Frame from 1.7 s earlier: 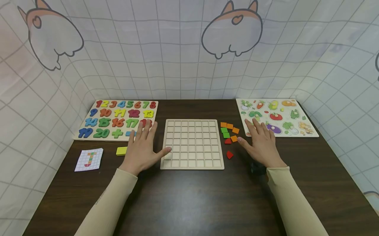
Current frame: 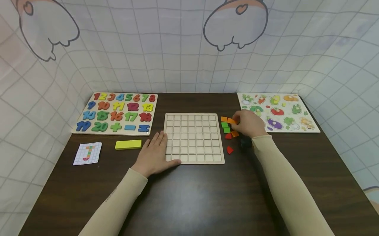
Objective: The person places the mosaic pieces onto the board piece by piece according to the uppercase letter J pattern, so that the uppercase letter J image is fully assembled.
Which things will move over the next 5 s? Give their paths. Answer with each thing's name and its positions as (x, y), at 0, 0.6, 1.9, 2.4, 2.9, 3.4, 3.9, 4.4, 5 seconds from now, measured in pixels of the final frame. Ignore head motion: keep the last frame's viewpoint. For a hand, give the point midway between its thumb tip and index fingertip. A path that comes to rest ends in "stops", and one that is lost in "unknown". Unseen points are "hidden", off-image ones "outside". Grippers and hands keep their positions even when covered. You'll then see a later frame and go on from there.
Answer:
orange square tile: (234, 122) (200, 121) (184, 123) stops
orange square tile: (230, 121) (230, 121) (230, 121) (231, 120) (232, 120) (228, 120) (216, 118) (199, 122) (198, 122)
right hand: (230, 123) (198, 121) (193, 118) (220, 117) (228, 120) (226, 120) (211, 120) (196, 122) (198, 122)

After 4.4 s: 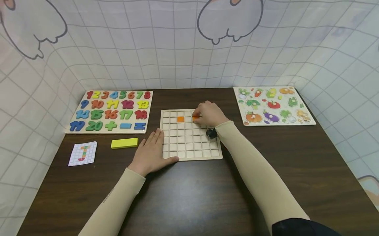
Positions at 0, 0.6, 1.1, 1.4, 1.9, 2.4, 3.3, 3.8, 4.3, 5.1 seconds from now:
green square tile: (224, 125) (224, 125) (224, 125) (224, 125) (223, 125) (224, 125) (194, 118) (188, 119) stops
right hand: (193, 119) (195, 118) (209, 118) (218, 122) (220, 126) (221, 126) (192, 119) (186, 120) (189, 119) (215, 114)

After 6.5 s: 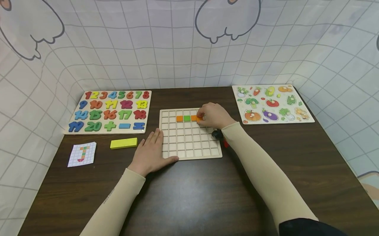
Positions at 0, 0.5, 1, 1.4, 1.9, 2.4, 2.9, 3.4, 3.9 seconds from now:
orange square tile: (200, 119) (188, 123) stops
green square tile: (222, 118) (222, 118) (222, 118) (222, 118) (222, 117) (223, 118) (212, 121) (193, 128) (188, 131)
right hand: (197, 120) (186, 124) (186, 124) (198, 119) (217, 118) (221, 118) (211, 121) (193, 128) (188, 130)

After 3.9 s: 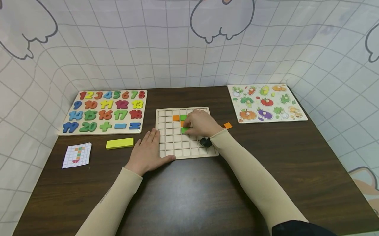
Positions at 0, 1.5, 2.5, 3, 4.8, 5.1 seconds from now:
orange square tile: (227, 125) (229, 126) (204, 128) (188, 135) stops
right hand: (184, 130) (226, 126) (202, 129) (187, 134) (221, 130) (221, 130)

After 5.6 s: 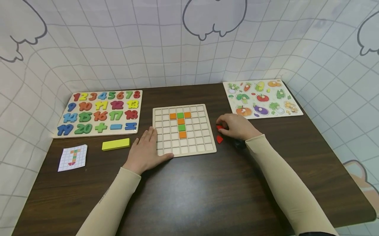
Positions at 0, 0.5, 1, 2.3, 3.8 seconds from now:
red quarter-circle tile: (219, 127) (219, 128) (219, 127) (184, 141) (183, 141)
right hand: (216, 127) (217, 128) (217, 129) (183, 141) unknown

